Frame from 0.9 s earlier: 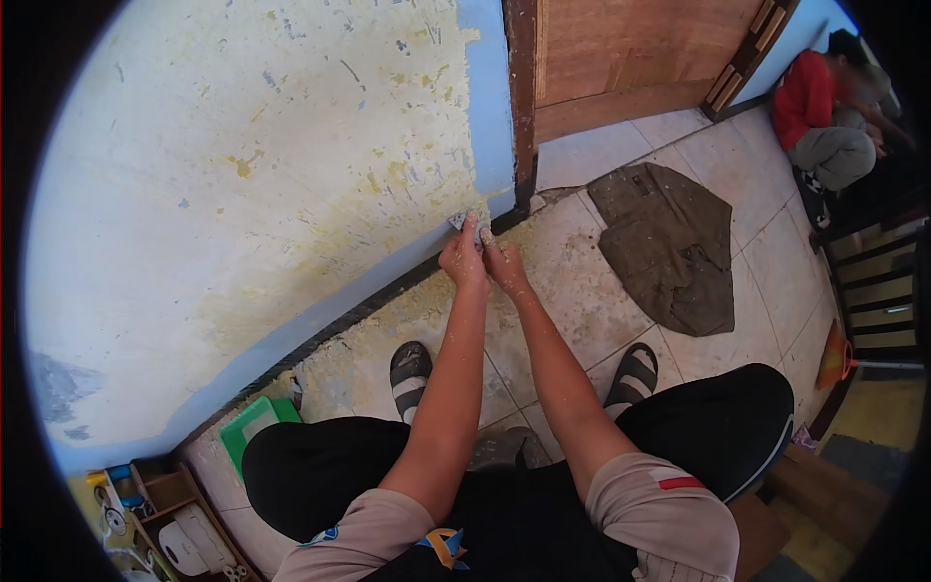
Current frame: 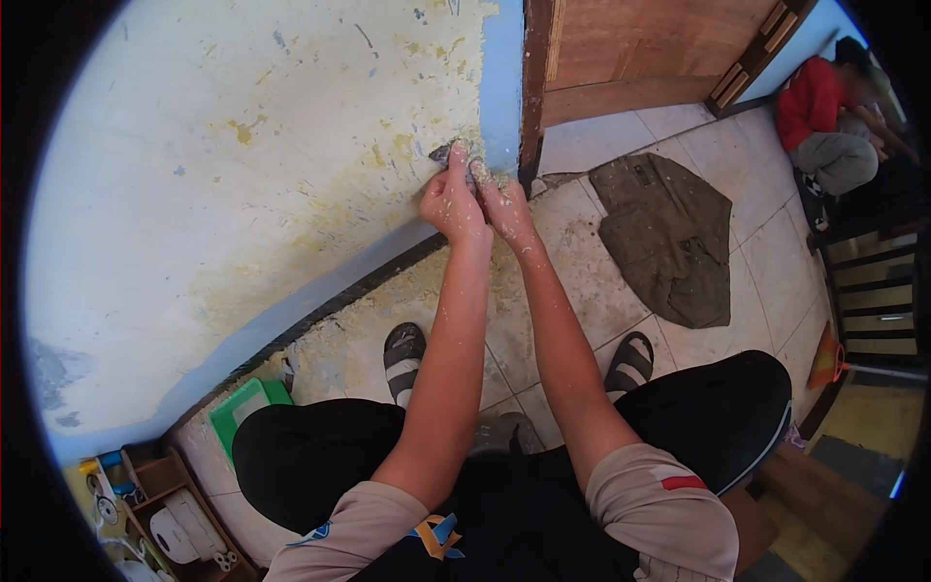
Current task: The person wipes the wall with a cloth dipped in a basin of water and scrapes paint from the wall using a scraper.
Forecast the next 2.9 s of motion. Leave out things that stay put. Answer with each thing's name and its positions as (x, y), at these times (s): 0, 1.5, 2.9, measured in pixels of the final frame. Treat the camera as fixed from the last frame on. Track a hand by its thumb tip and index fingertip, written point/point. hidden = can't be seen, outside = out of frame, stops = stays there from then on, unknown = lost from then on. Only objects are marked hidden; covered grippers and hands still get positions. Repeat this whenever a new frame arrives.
metal paint scraper: (455, 160) (458, 171) (435, 147)
left hand: (456, 149)/(464, 172) (457, 159)/(462, 179) (436, 127)/(446, 155)
right hand: (469, 173)/(468, 188) (473, 178)/(471, 201) (456, 152)/(460, 189)

